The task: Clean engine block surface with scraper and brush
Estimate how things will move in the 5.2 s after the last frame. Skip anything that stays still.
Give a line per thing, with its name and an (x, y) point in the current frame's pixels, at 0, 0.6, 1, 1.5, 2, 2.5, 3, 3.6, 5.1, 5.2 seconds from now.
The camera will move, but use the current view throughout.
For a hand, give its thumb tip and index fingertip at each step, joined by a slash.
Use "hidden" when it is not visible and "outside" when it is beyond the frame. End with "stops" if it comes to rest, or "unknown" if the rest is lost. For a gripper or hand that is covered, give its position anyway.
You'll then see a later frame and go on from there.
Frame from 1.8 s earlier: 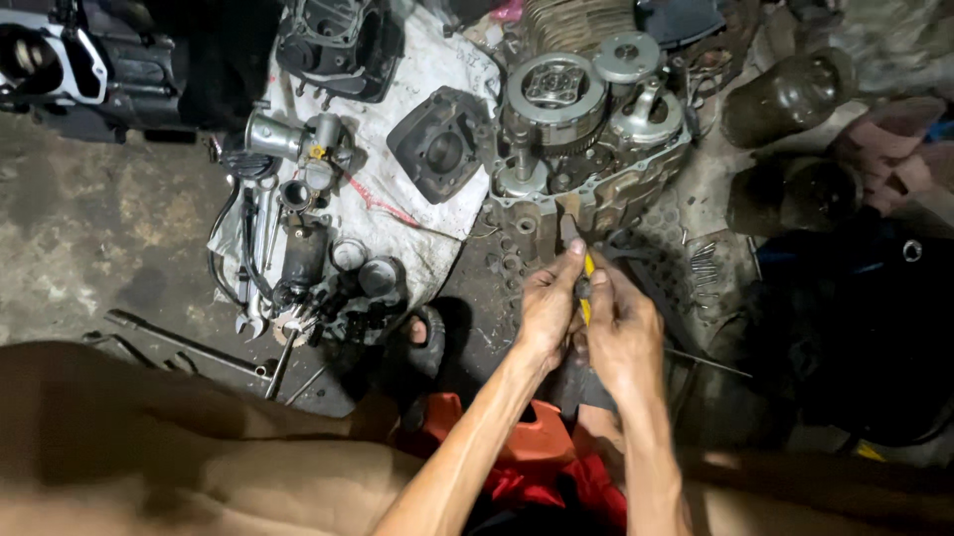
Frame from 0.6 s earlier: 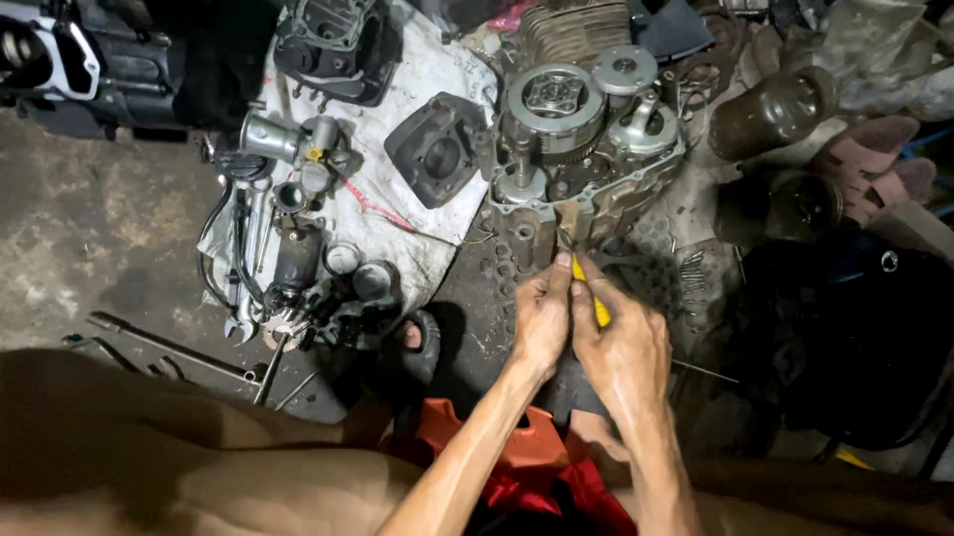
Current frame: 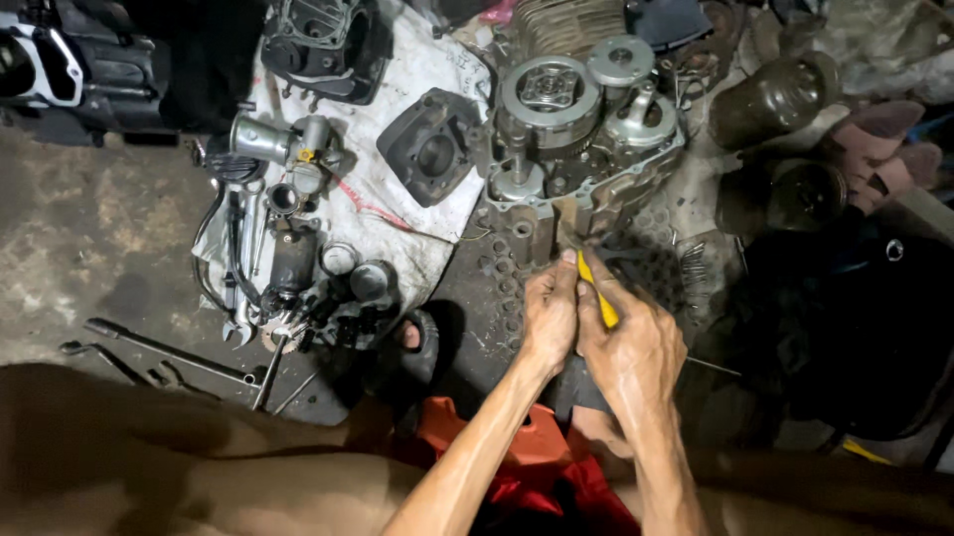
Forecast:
yellow utility knife: (592, 286) (591, 281) (587, 281) (589, 280) (585, 279) (580, 282) (586, 301) (569, 296) (592, 272) (597, 268)
left hand: (565, 253)/(584, 286) (567, 255)/(587, 286) (564, 249)/(582, 290) (571, 254)/(590, 294) (565, 252)/(581, 288) (571, 250)/(588, 285) (583, 246)/(584, 257) (565, 249)/(564, 240) (573, 261)/(594, 281) (565, 267)/(590, 281)
right hand: (586, 290)/(582, 250) (587, 288)/(584, 260) (584, 284)/(579, 249) (590, 290)/(583, 255) (582, 288)/(581, 254) (580, 294)/(580, 257) (603, 278)/(577, 289) (556, 306)/(574, 261) (588, 278)/(581, 278) (598, 271)/(594, 272)

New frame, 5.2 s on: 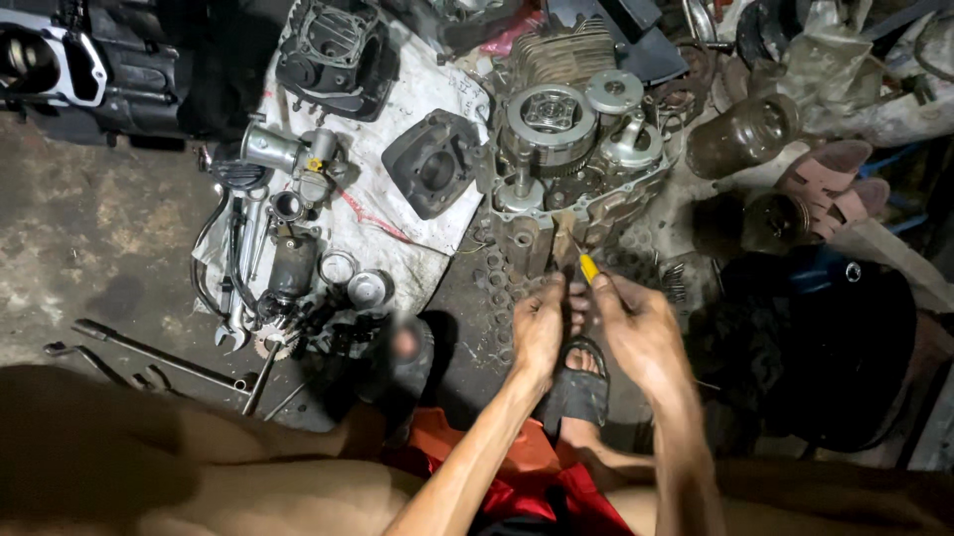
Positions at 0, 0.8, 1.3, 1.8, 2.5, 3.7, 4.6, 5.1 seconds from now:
yellow utility knife: (592, 274) (580, 277) (581, 276) (554, 293) (536, 291) (412, 297) (476, 244) (480, 238)
dark round metal part: hidden hidden hidden hidden hidden hidden (678, 143) (649, 138)
left hand: (561, 275)/(583, 289) (545, 287)/(564, 294) (545, 291)/(562, 295) (515, 276)/(537, 283) (515, 251)/(530, 263) (521, 239)/(486, 243) (488, 257)/(469, 251) (511, 240)/(457, 255)
right hand: (594, 276)/(588, 278) (586, 298)/(579, 293) (587, 286)/(577, 294) (560, 305)/(553, 273) (520, 320)/(537, 289) (486, 263)/(460, 264) (665, 127)/(673, 117) (641, 144)/(652, 116)

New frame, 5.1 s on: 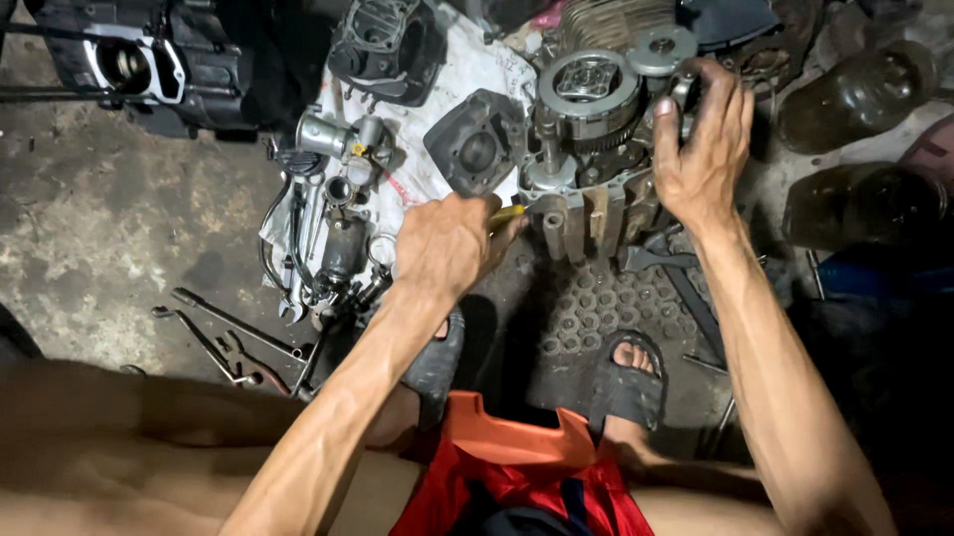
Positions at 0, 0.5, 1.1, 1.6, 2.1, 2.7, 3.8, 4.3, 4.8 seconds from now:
yellow utility knife: (499, 217) (493, 228) (498, 215) (500, 199) (491, 199) (508, 193) (503, 225) (504, 229) (495, 223)
left hand: (530, 220)/(477, 235) (514, 225)/(475, 255) (517, 217)/(489, 216) (522, 208)/(473, 215) (514, 208)/(466, 215) (529, 209)/(472, 198) (522, 229)/(484, 261) (521, 233)/(488, 268) (509, 231)/(479, 255)

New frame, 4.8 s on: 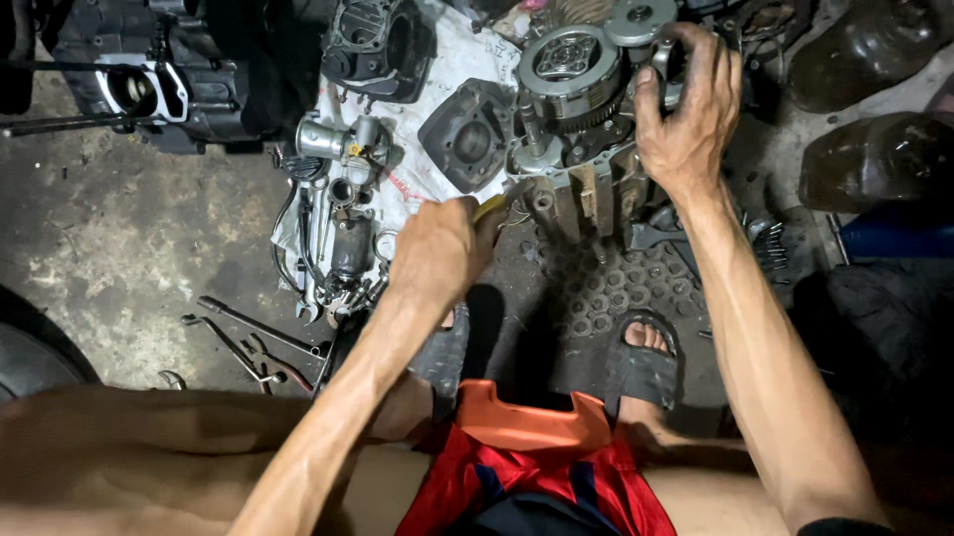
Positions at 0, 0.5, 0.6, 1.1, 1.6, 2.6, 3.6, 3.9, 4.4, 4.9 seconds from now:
yellow utility knife: (486, 208) (487, 204) (487, 206) (494, 212) (489, 210) (491, 215) (499, 190) (496, 216) (500, 244) (518, 224)
left hand: (500, 215)/(473, 242) (501, 210)/(474, 229) (506, 212)/(469, 240) (505, 219)/(483, 252) (504, 216)/(473, 240) (503, 218)/(487, 242) (490, 190)/(458, 214) (505, 224)/(481, 233) (508, 254)/(496, 260) (493, 240)/(489, 223)

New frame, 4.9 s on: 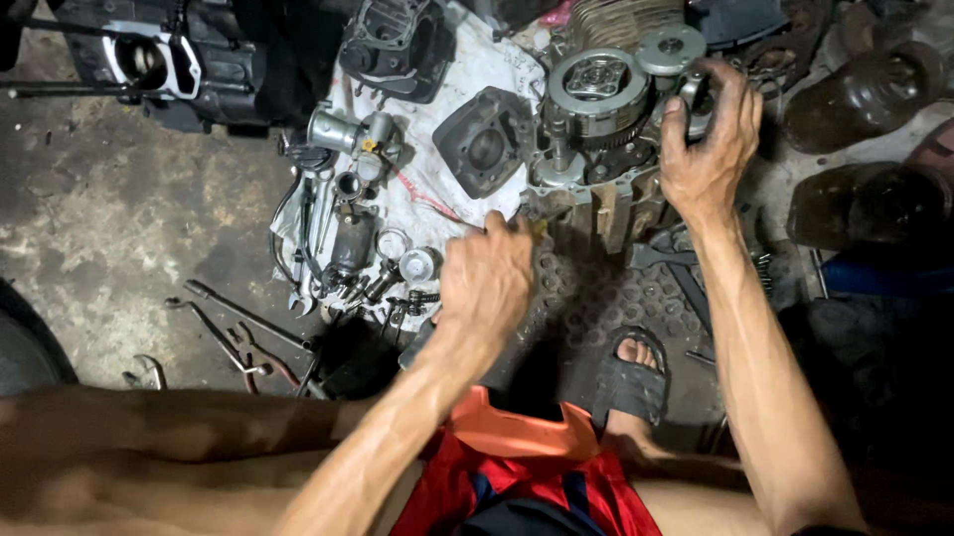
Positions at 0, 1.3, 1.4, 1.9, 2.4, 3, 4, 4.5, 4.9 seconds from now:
yellow utility knife: (535, 231) (540, 206) (538, 206) (528, 206) (529, 206) hidden (507, 264) (573, 341) (566, 307)
dark round metal part: (696, 103) (698, 106) (699, 106) (700, 105) (692, 104) (690, 103) (673, 187) (613, 203) (570, 214)
left hand: (510, 245)/(506, 228) (521, 214)/(502, 204) (512, 213)/(496, 214) (500, 205)/(489, 224) (512, 199)/(486, 204) (511, 201)/(486, 208) (513, 262)/(513, 295) (577, 319)/(567, 325) (572, 321)/(566, 313)
right hand: (678, 101)/(699, 67) (679, 103)/(701, 72) (682, 104)/(705, 71) (681, 104)/(704, 73) (673, 104)/(697, 70) (670, 104)/(693, 71) (659, 157)/(673, 156) (649, 241)/(650, 261) (653, 266)/(662, 266)

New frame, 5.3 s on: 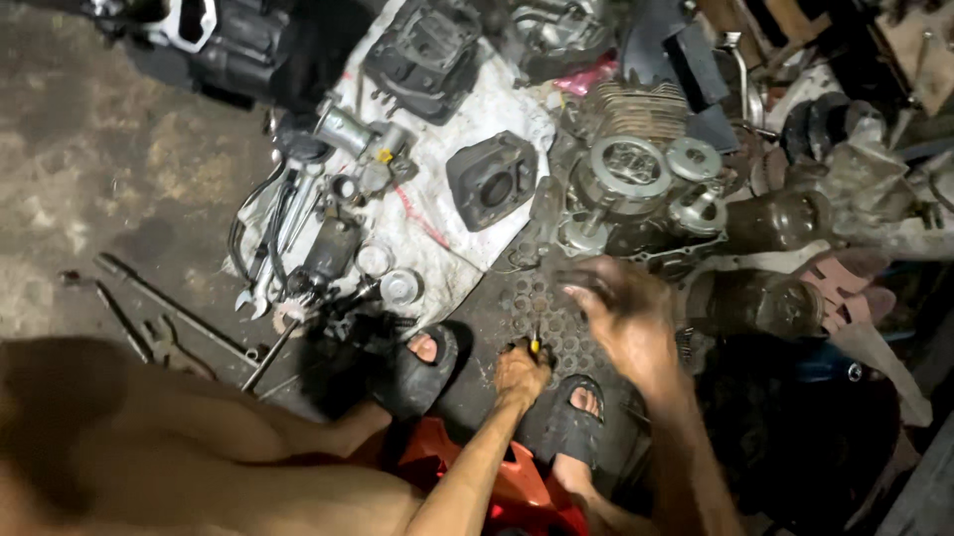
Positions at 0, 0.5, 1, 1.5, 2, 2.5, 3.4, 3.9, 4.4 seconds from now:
yellow utility knife: (535, 350) (535, 361) (534, 363) (534, 367) (529, 397) (534, 364) (531, 363) (528, 366) (527, 355)
dark round metal part: (593, 283) (627, 272) (674, 308) (574, 329) (564, 360) (620, 290) (621, 285) (602, 311) (585, 346)
left hand: (544, 353)/(533, 355) (543, 355)/(531, 351) (540, 355)/(531, 353) (542, 359)/(528, 355) (540, 351)/(529, 349) (542, 358)/(527, 354) (536, 359)/(526, 356) (533, 362)/(526, 358) (526, 367)/(522, 364)
right hand: (560, 280)/(568, 273) (572, 287)/(554, 268) (591, 320)/(589, 305) (559, 310)/(557, 309) (540, 340)/(532, 344) (582, 285)/(588, 279) (593, 292)/(605, 266) (565, 309)/(571, 312) (577, 306)/(573, 317)

